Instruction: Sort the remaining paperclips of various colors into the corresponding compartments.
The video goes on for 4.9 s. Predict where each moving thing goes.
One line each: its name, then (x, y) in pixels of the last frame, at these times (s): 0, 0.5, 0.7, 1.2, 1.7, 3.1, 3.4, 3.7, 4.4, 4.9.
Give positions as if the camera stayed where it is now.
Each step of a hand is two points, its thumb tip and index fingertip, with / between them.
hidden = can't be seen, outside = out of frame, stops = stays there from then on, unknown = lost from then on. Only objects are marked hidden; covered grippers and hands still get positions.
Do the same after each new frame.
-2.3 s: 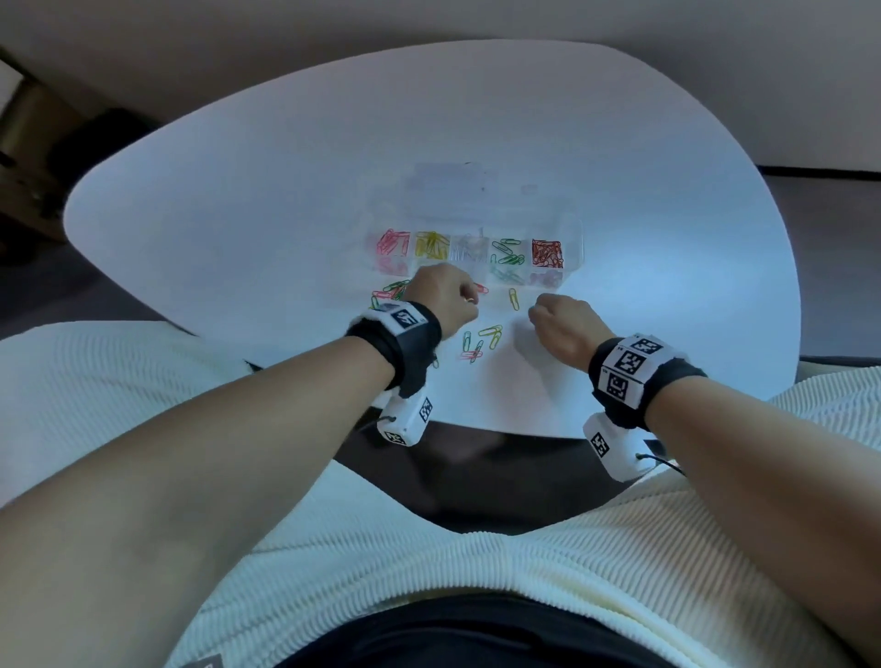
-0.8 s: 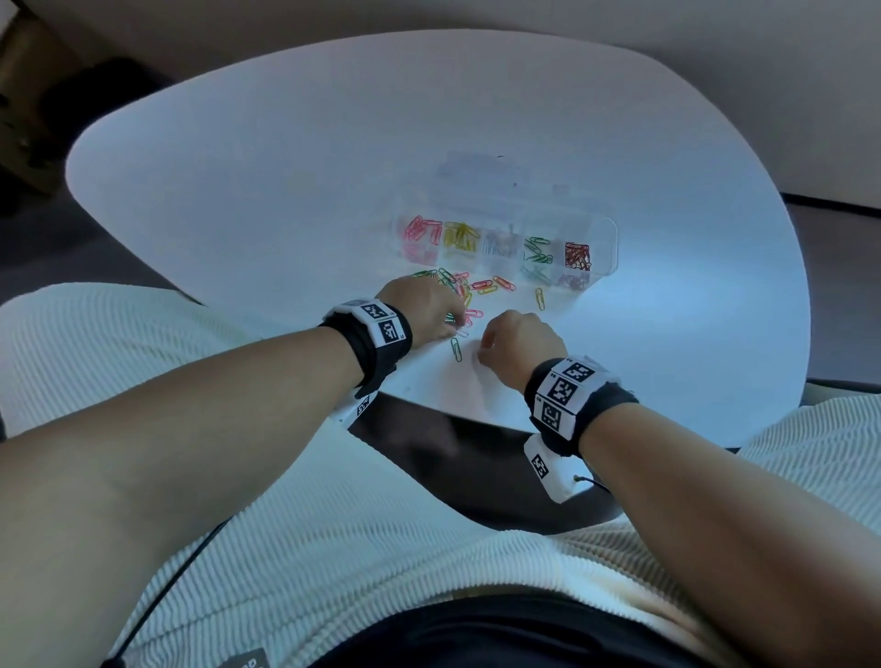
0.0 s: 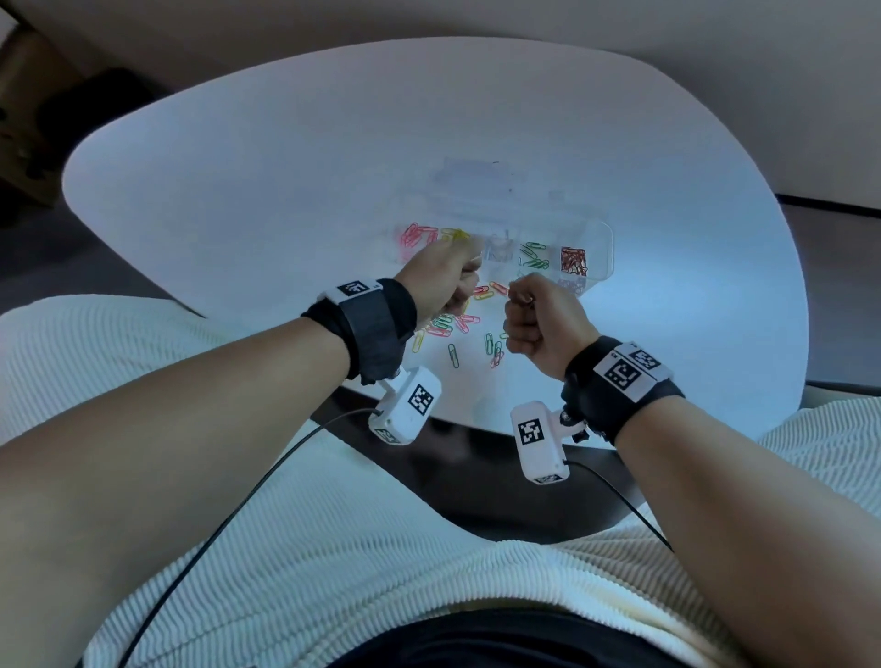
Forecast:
yellow paperclip: (537, 304) (537, 304) (537, 304) (537, 304) (537, 304) (537, 304) (537, 304) (536, 303) (531, 338) (533, 344)
pair of yellow paperclips: (515, 338) (515, 338) (515, 338) (515, 338) (513, 341) hidden (570, 328) hidden hidden hidden
left hand: (479, 247)/(460, 265) (449, 223)/(474, 230) (471, 213)/(494, 213) (486, 216)/(509, 206) (471, 329)/(482, 327) (418, 320)/(424, 317) (382, 293)/(408, 300) (419, 322)/(431, 318) (414, 327)/(429, 309) (416, 339)/(419, 309)
right hand: (510, 294)/(534, 300) (515, 208)/(510, 214) (521, 183)/(509, 221) (553, 235)/(544, 236) (524, 351)/(509, 330) (539, 339)/(543, 331) (569, 308)/(565, 305) (545, 319)/(533, 304) (537, 344)/(544, 344) (535, 354)/(549, 358)

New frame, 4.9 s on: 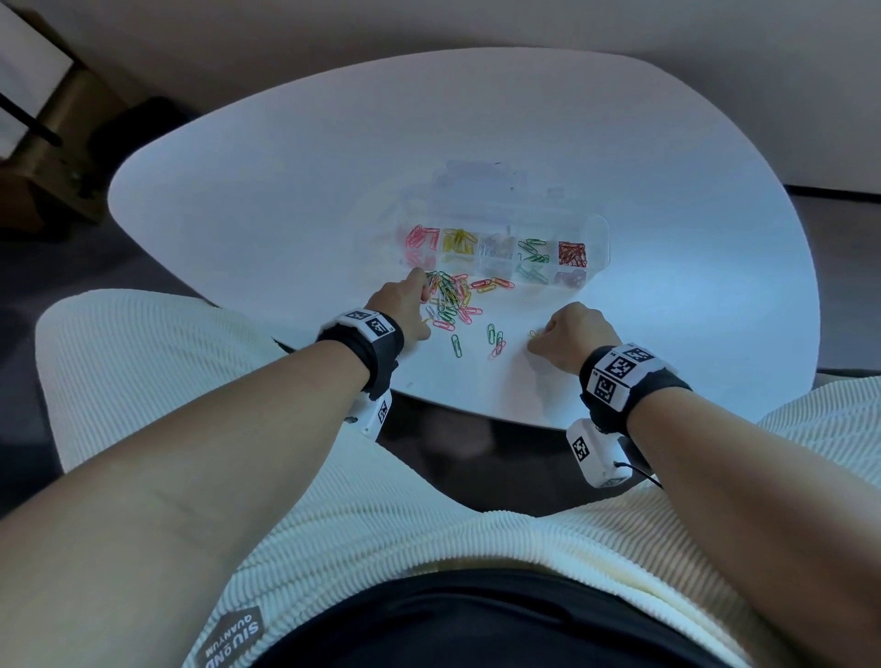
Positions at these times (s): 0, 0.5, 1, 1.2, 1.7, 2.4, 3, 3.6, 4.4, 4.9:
green paperclip: (498, 339) (498, 339) (498, 339) (498, 339) (498, 339) (498, 339) (516, 330) (534, 321) hidden hidden
left hand: (421, 330)/(423, 301) (403, 265)/(406, 253) (423, 241)/(418, 237) (432, 230)/(446, 222) (426, 191)/(442, 195) (473, 209)/(484, 208) (460, 340)/(455, 337) (463, 336)/(471, 333) (419, 282)/(426, 295) (437, 315)/(431, 317)
right hand: (536, 343)/(550, 347) (550, 283)/(570, 289) (533, 295)/(554, 286) (525, 293)/(534, 274) (475, 181)/(467, 221) (524, 253)/(512, 243) (516, 335)/(511, 326) (542, 316)/(541, 316) (480, 326)/(495, 322) (507, 342)/(512, 343)

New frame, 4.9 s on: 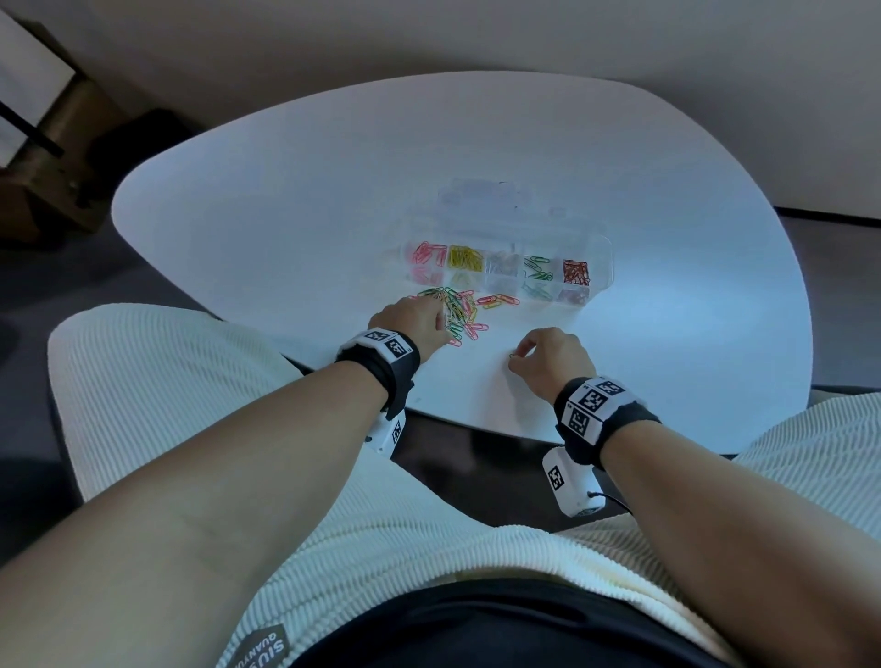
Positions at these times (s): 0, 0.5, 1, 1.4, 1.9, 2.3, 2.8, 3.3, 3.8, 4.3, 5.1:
left hand: (444, 331)/(438, 332) (458, 331)/(458, 327) (463, 284)/(458, 305) (488, 256)/(510, 256) (546, 219)/(549, 221) (510, 222)/(524, 219) (417, 297)/(419, 296) (393, 316)/(405, 307) (399, 333)/(400, 309) (401, 328)/(409, 327) (424, 301)/(425, 316)
right hand: (513, 357)/(517, 358) (523, 339)/(524, 345) (552, 321)/(563, 324) (570, 239)/(565, 250) (616, 197)/(590, 229) (617, 231)/(601, 240) (513, 318)/(492, 296) (516, 333)/(511, 336) (508, 348)/(513, 352) (509, 312)/(498, 308) (502, 337)/(481, 321)

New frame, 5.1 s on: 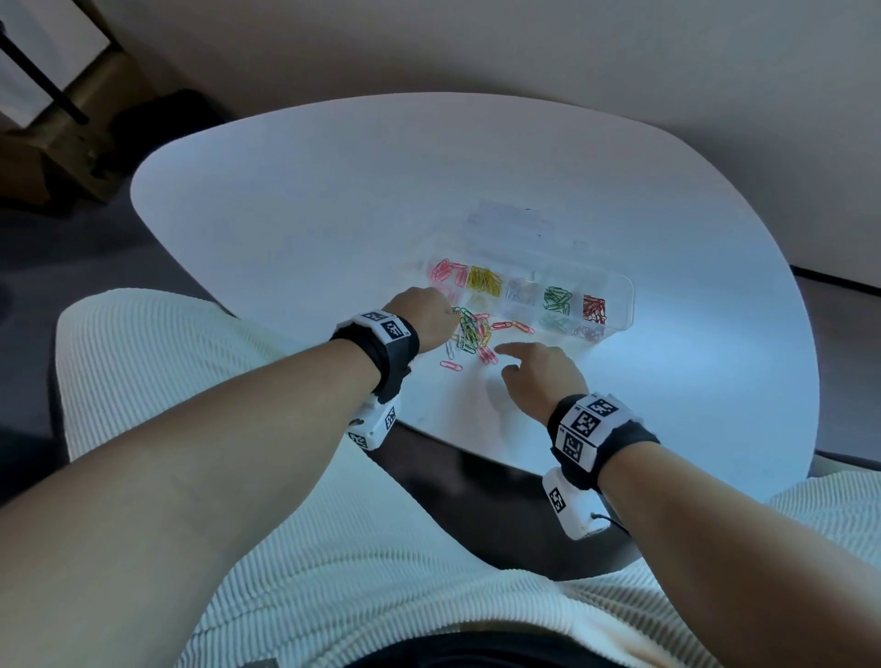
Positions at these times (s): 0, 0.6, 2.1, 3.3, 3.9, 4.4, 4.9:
left hand: (440, 319)/(440, 335) (456, 325)/(460, 328) (440, 315)/(433, 304) (457, 319)/(462, 308) (453, 317)/(453, 322) (496, 313)/(490, 309) (489, 277)/(485, 286)
right hand: (515, 366)/(494, 346) (537, 374)/(513, 379) (539, 352)/(558, 359) (501, 353)/(509, 360) (519, 353)/(520, 362) (532, 357)/(550, 362) (543, 337)/(560, 350)

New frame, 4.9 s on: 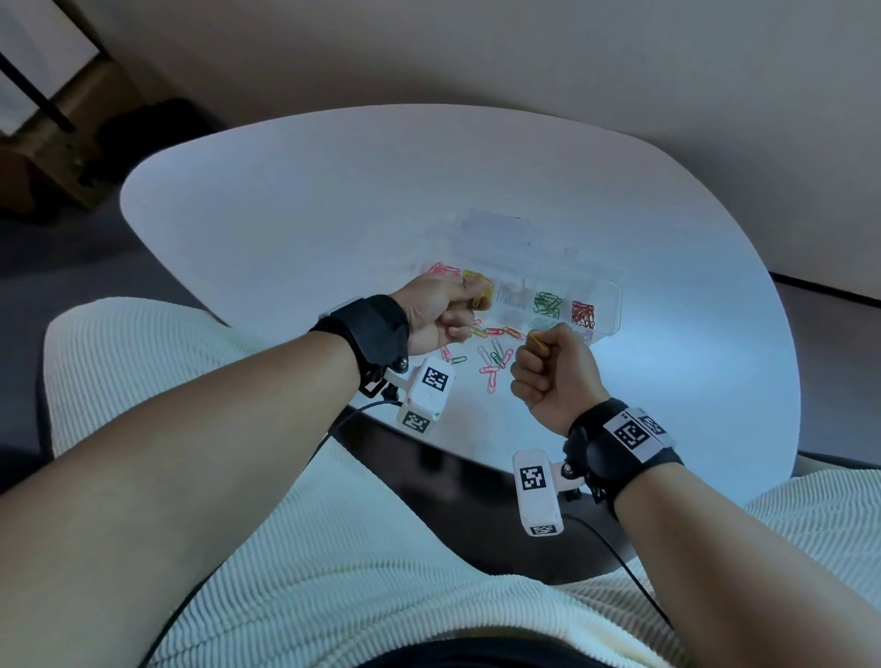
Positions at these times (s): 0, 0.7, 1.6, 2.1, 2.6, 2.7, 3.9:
pink paperclip: (487, 369) (487, 369) (487, 369) (487, 369) (487, 369) (487, 369) (495, 393)
left hand: (481, 285)/(477, 293) (452, 264)/(459, 262) (497, 256)/(514, 253) (427, 350)/(429, 342) (418, 361)/(419, 344) (421, 363)/(420, 346) (446, 372)/(451, 369)
right hand: (534, 343)/(552, 356) (503, 279)/(516, 284) (523, 285)/(514, 282) (491, 375)/(499, 370) (507, 379)/(511, 367) (519, 372)/(514, 371) (504, 393)/(491, 388)

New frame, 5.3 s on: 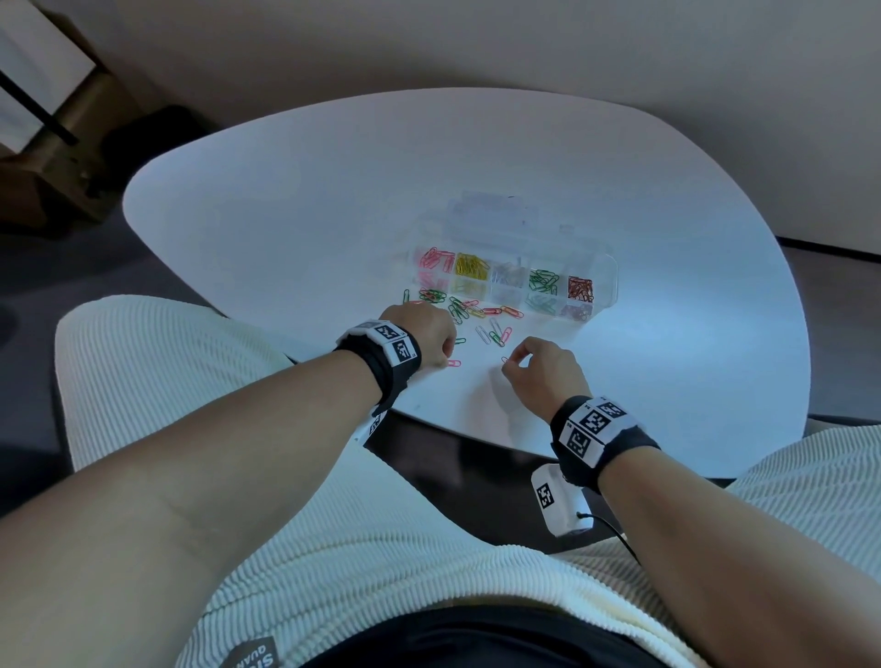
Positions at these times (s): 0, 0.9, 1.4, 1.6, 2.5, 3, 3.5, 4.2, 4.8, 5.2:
left hand: (443, 354)/(444, 355) (415, 293)/(421, 290) (431, 333)/(436, 327) (434, 324)/(434, 325) (441, 303)/(430, 317) unknown
right hand: (508, 359)/(512, 364) (524, 335)/(544, 331) (526, 304)/(524, 336) (513, 324)/(503, 321) (476, 278)/(485, 282) (466, 217)/(462, 227) (469, 195)/(453, 235) (486, 331)/(476, 328) (502, 358)/(497, 346) (477, 372)/(472, 368)

